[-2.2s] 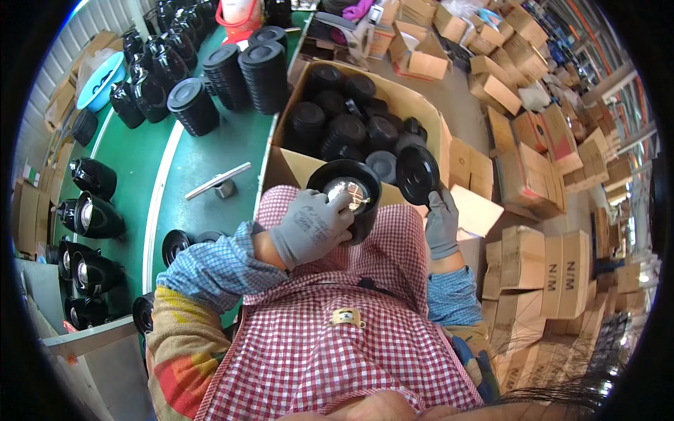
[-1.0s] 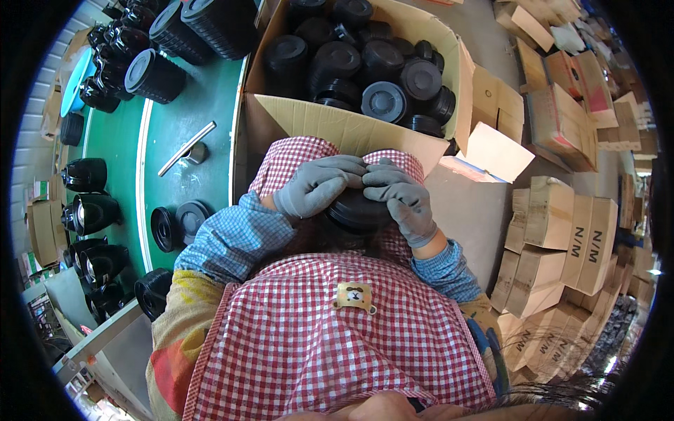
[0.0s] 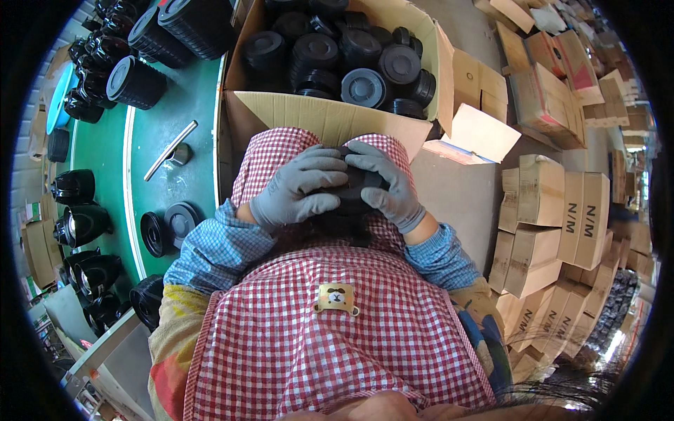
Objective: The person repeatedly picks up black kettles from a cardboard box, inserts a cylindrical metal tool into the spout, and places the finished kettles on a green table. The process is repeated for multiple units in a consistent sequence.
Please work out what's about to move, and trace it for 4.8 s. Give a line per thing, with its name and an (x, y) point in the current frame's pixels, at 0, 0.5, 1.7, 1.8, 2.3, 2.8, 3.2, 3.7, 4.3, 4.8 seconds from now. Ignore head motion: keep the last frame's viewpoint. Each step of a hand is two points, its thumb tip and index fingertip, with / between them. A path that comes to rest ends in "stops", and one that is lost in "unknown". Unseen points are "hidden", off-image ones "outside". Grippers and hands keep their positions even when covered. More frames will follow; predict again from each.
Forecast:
black kettle: (343, 210) (342, 212) (332, 209) (334, 207) (334, 205) (334, 202) (331, 200) (317, 200) (328, 200) (319, 199)
round black base cap: (350, 184) (345, 186) (332, 185) (337, 183) (338, 185) (336, 190) (334, 193) (324, 192) (338, 189) (329, 188)
metal T-handle socket wrench: (174, 152) (174, 152) (174, 152) (174, 152) (174, 152) (174, 152) (174, 152) (174, 152) (174, 152) (304, 154)
left hand: (338, 206)/(345, 181) (337, 196)/(345, 182) (335, 199)/(332, 131) (327, 182)/(316, 123) (324, 160)/(313, 121) (347, 152)/(347, 146) (356, 157)/(367, 149) (361, 157)/(360, 148) (218, 144)/(206, 119) (275, 169)/(273, 141)
right hand: (365, 200)/(350, 159) (361, 203)/(351, 169) (345, 203)/(338, 167) (342, 211)/(332, 174) (348, 233)/(337, 176) (345, 212)/(317, 165) (334, 227)/(298, 186) (306, 224)/(281, 194) (362, 180)/(351, 132) (339, 159)/(329, 124)

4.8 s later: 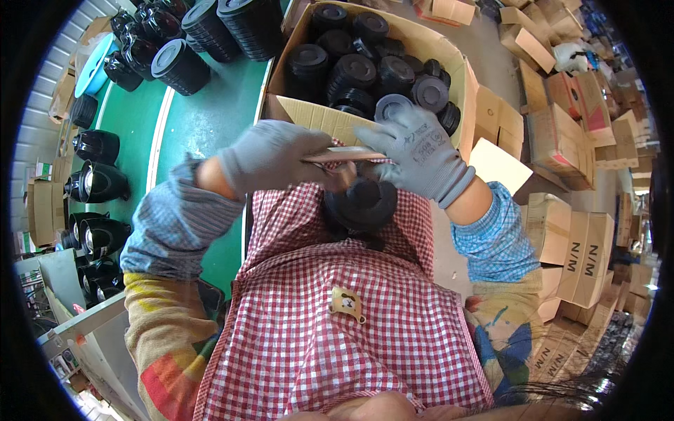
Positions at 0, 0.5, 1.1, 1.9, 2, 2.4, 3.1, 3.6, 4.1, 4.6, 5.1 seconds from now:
black kettle: (359, 214) (359, 214) (359, 214) (359, 214) (359, 214) (359, 214) (359, 214) (359, 214) (348, 192) (232, 136) (113, 97)
round black base cap: (361, 200) (361, 200) (361, 200) (361, 200) (361, 200) (361, 200) (361, 200) (361, 200) (353, 177) (231, 137) hidden
metal T-handle socket wrench: (339, 161) (366, 187) (343, 186) (365, 181) (363, 179) (379, 179) (361, 179) (349, 178) (415, 139) (419, 150) (372, 130)
left hand: (316, 168)/(316, 143) (350, 192)/(358, 169) (355, 161)/(351, 158) (400, 259)/(392, 244) (393, 258)/(379, 244) (353, 207)/(358, 190) (340, 189)/(340, 176) (363, 140)/(358, 143) (313, 213)/(335, 208) (225, 169)/(223, 142) (120, 101)/(122, 108)
right hand: (375, 168)/(369, 136) (392, 198)/(389, 174) (370, 255)/(343, 188) (359, 152)/(342, 149) (353, 153)/(356, 157) (380, 196)/(377, 164) (376, 184)/(363, 153) (352, 201)/(343, 146) (417, 160)/(413, 138) (421, 169)/(418, 146) (381, 153)/(381, 132)

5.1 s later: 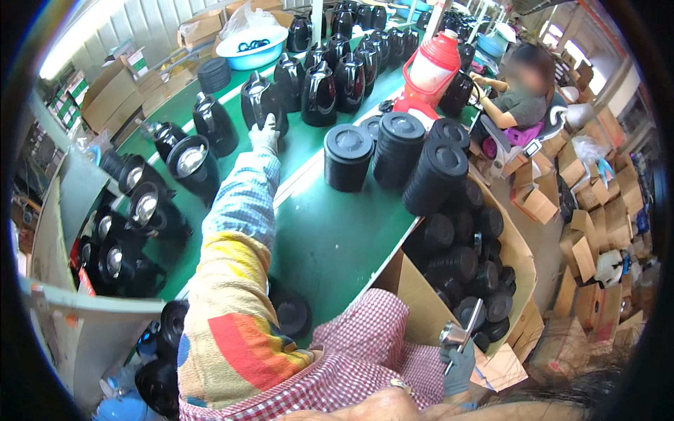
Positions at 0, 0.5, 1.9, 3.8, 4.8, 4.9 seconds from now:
black kettle: (263, 103) (281, 99) stops
metal T-handle socket wrench: (461, 336) (379, 255) (361, 258) stops
black kettle: (195, 166) (195, 166) (416, 386) (435, 386) (426, 386) (424, 385)
round black base cap: hidden hidden hidden (456, 369) (432, 374) (429, 371)
left hand: (267, 114)/(260, 120) (271, 139)/(256, 123) (413, 344)/(434, 342) (449, 358)/(458, 350) (436, 361)/(443, 358) (433, 356)/(442, 347)
right hand: (452, 349)/(458, 330) (393, 280)/(395, 249) (429, 387)/(446, 374) (478, 379)/(459, 362) (444, 376)/(443, 366) (443, 376)/(445, 357)

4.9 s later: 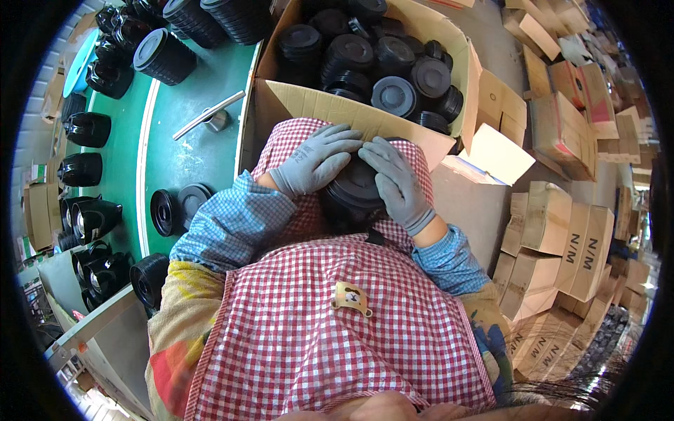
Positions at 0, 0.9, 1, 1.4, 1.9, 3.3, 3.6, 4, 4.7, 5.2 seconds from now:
metal T-handle socket wrench: (212, 117) (212, 117) (212, 117) (212, 117) (212, 117) (212, 117) (212, 117) (212, 117) (338, 128) (361, 160)
black kettle: (354, 200) (363, 199) (352, 196) (351, 197) (343, 203) (347, 200) (350, 204) (342, 191) (350, 201) (350, 201)
round black base cap: (357, 179) (363, 180) (353, 179) (352, 182) (345, 190) (350, 182) (354, 184) (345, 165) (354, 183) (354, 183)
left hand: (346, 158)/(358, 143) (367, 206)/(370, 139) (362, 185)/(355, 122) (344, 153)/(360, 142) (346, 161)/(365, 151) (376, 152)/(377, 144) (380, 155)/(382, 153) (361, 128)/(357, 120) (300, 131)/(300, 107) (337, 167)/(340, 149)
right hand: (379, 177)/(363, 152) (377, 164)/(368, 141) (376, 173)/(367, 144) (362, 179)/(362, 140) (355, 185)/(359, 146) (362, 215)/(334, 172) (376, 201)/(355, 162) (344, 209)/(327, 163) (364, 133)/(350, 85) (388, 166)/(370, 138)

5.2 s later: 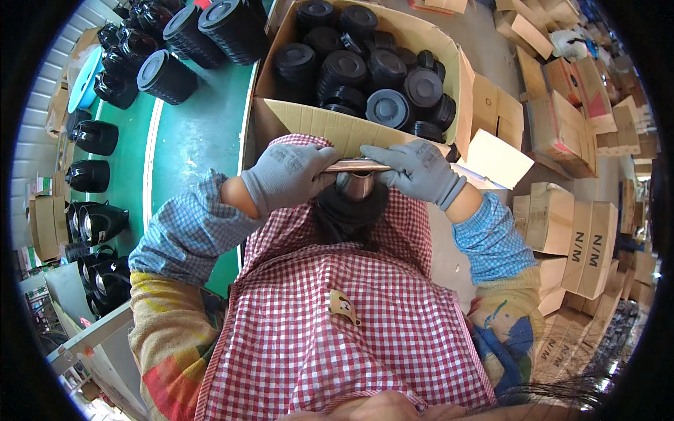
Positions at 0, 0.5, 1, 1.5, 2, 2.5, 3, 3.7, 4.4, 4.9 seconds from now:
metal T-handle socket wrench: (355, 173) (361, 185) (356, 185) (354, 183) (357, 169) (345, 168) (365, 176) (348, 170) (352, 158) (188, 149)
black kettle: (349, 216) (349, 216) (349, 216) (349, 216) (349, 216) (349, 216) (349, 216) (349, 216) (349, 216) (346, 197)
round black base cap: (353, 196) (353, 196) (353, 196) (353, 196) (353, 196) (353, 196) (353, 196) (353, 196) (353, 196) (345, 178)
left hand: (333, 180)/(335, 162) (345, 212)/(339, 181) (341, 190)/(335, 179) (339, 158)/(330, 164) (366, 221)/(379, 202) (415, 237)/(410, 222) (358, 247)/(350, 241) (352, 196)/(345, 173) (335, 153)/(334, 143) (185, 164)/(177, 165)
right hand: (381, 176)/(363, 151) (384, 174)/(359, 164) (374, 186)/(364, 169) (370, 210)/(344, 162) (384, 156)/(335, 135) (327, 137)/(320, 159) (371, 204)/(364, 157) (348, 185)/(355, 153) (369, 168)/(381, 159) (359, 221)/(363, 159)

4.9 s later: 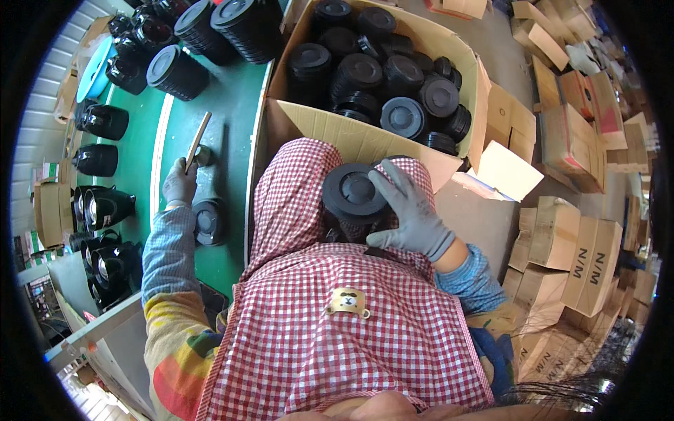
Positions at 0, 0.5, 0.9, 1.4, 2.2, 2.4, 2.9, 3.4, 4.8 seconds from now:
metal T-handle socket wrench: (198, 147) (196, 156) (196, 156) (196, 156) (196, 156) (196, 156) (196, 156) (248, 121) (368, 205)
black kettle: (356, 207) (369, 197) (382, 211) (362, 232) (364, 247) (364, 248) (363, 213) (356, 225) (356, 225)
round black base cap: (356, 191) (383, 171) (397, 197) (365, 224) (368, 234) (368, 233) (366, 201) (360, 213) (360, 213)
left hand: (194, 163)/(186, 163) (289, 210)/(284, 174) (349, 271)/(332, 209) (321, 231)/(323, 195) (361, 239)/(365, 202) (364, 236)/(366, 203) (231, 153)/(212, 133) (227, 157)/(228, 144) (367, 172)/(361, 171)
right hand: (367, 235)/(375, 173) (392, 214)/(396, 166) (395, 255)/(407, 194) (379, 250)/(396, 206) (370, 251)/(381, 198) (373, 245)/(381, 201) (376, 182)/(376, 169) (382, 185)/(399, 148) (378, 227)/(374, 168)

